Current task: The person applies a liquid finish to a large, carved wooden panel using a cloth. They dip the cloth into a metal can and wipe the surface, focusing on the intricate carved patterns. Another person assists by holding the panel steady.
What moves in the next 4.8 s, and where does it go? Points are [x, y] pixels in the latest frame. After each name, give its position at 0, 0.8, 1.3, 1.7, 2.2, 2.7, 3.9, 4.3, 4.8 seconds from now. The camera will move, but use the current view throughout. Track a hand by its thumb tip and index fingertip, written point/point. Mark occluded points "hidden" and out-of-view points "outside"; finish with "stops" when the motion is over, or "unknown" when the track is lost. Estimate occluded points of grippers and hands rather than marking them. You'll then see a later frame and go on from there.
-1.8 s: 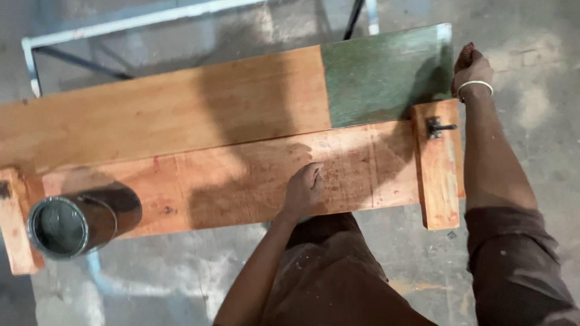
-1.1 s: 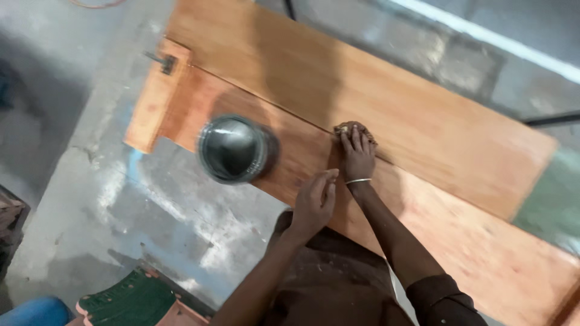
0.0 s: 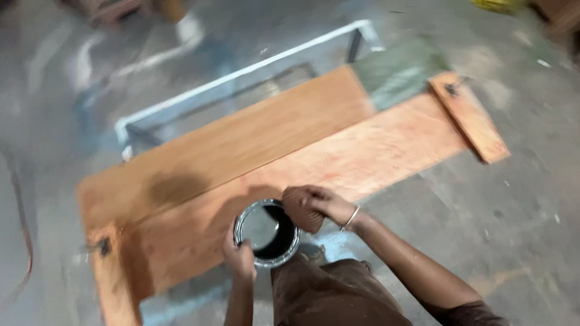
open metal can: [266, 233] [467, 255] [501, 234] [464, 148] [382, 142] [385, 158] [380, 113] [378, 86] [288, 74]
brown striped wiping cloth: [302, 208] [523, 246] [561, 268] [515, 114] [299, 93] [340, 164] [377, 102] [365, 96] [291, 52]
left hand: [250, 240]/[240, 218] [462, 240]/[476, 227] [495, 215]/[504, 201] [449, 144]/[445, 127] [372, 150]/[361, 136] [366, 155]/[355, 155] [376, 121]/[359, 116] [367, 94]/[355, 88] [280, 83]/[266, 82]
right hand: [307, 199]/[302, 189] [529, 256]/[525, 236] [579, 260]/[570, 252] [530, 114]/[511, 102] [315, 96]/[300, 89] [358, 162]/[347, 170] [383, 98]/[369, 101] [367, 100]/[361, 103] [284, 47]/[281, 53]

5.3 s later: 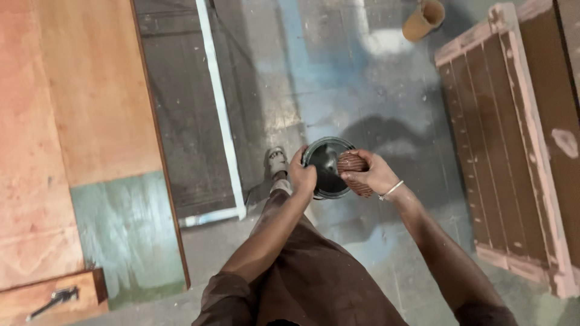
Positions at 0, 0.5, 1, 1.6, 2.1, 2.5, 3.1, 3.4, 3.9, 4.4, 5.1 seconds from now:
open metal can: [328, 168] [327, 120] [316, 88] [300, 64] [280, 57] [260, 52] [240, 46] [214, 46] [170, 21] [165, 38] [188, 27]
brown striped wiping cloth: [354, 172] [322, 116] [310, 98] [296, 76] [283, 68] [272, 62] [251, 51] [212, 37] [169, 6] outside [81, 10]
left hand: [308, 167]/[305, 145] [309, 120]/[304, 102] [299, 90]/[291, 77] [285, 71]/[275, 60] [270, 70]/[256, 59] [251, 65]/[232, 60] [233, 58]/[211, 59] [205, 60]/[182, 60] [165, 39]/[139, 39] [161, 56]/[135, 56] [188, 39]/[162, 49]
right hand: [344, 171]/[347, 156] [325, 124]/[318, 117] [310, 99]/[307, 98] [289, 72]/[289, 78] [277, 79]/[281, 78] [262, 65]/[257, 65] [256, 47]/[254, 49] [212, 37]/[194, 44] [173, 7]/[150, 2] outside [97, 10]/[73, 8]

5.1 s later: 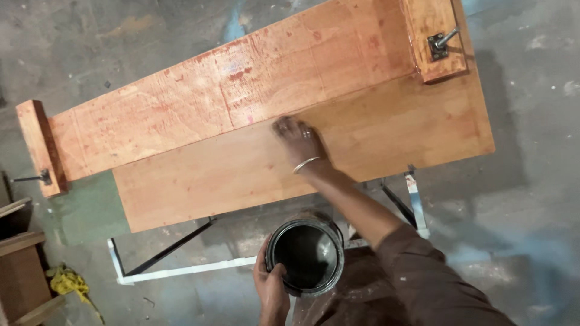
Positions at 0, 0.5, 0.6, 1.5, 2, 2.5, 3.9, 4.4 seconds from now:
open metal can: [305, 254] [288, 265] [287, 257] [192, 298] outside outside outside outside
brown striped wiping cloth: [284, 127] [352, 98] [329, 101] outside outside outside outside outside
left hand: [283, 274]/[271, 240] [261, 296]/[243, 268] [260, 295]/[240, 268] outside outside outside outside outside
right hand: [293, 137]/[282, 120] [357, 114]/[350, 90] [330, 117]/[322, 98] outside outside outside outside outside

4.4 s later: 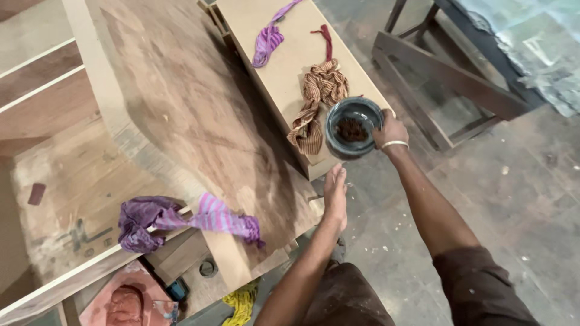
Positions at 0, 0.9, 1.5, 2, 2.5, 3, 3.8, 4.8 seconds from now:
open metal can: [353, 128] [373, 74] [373, 74] hidden hidden hidden hidden hidden
left hand: [340, 173]/[339, 167] [381, 214]/[388, 216] outside outside outside outside unknown
right hand: [376, 129]/[383, 114] [444, 221]/[420, 210] outside outside outside unknown

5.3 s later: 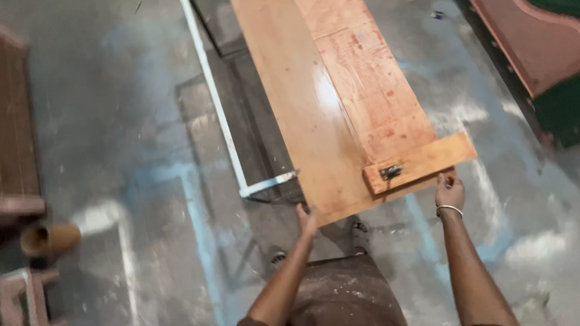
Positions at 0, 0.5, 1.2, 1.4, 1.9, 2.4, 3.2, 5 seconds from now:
long carved wooden panel: [340, 95] [314, 93] [273, 113] [258, 131] [258, 123] [269, 41] [304, 50] [285, 59]
left hand: [313, 204]/[303, 202] [287, 206]/[289, 213] [246, 257]/[244, 273] [248, 292]/[240, 307] [309, 311]/[254, 286] [349, 235]/[293, 202] [284, 175]/[298, 175] [279, 186]/[281, 181]
right hand: [437, 172]/[444, 176] [442, 163]/[427, 176] [395, 192]/[379, 203] [382, 200]/[361, 213] [404, 188]/[399, 185] [346, 268]/[357, 159] [419, 123]/[434, 105] [370, 59]/[374, 48]

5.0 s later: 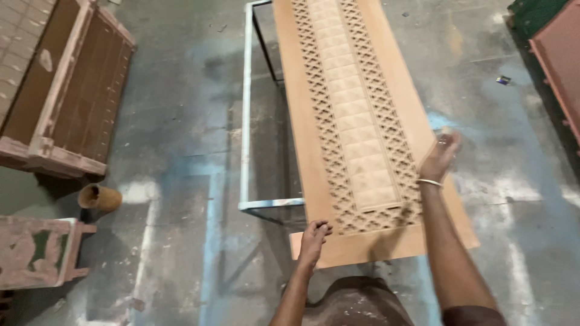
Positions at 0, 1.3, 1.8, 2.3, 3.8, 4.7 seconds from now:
long carved wooden panel: [358, 122] [364, 135] [371, 137] [363, 133] [448, 96] [448, 96]
left hand: [328, 226]/[329, 222] [406, 277]/[414, 267] [349, 258]/[348, 252] [319, 247]/[321, 242] [228, 48]/[230, 50] outside
right hand: [434, 141]/[440, 132] [434, 253]/[412, 251] [428, 265]/[404, 260] [403, 261]/[386, 260] [254, 43]/[253, 43] outside

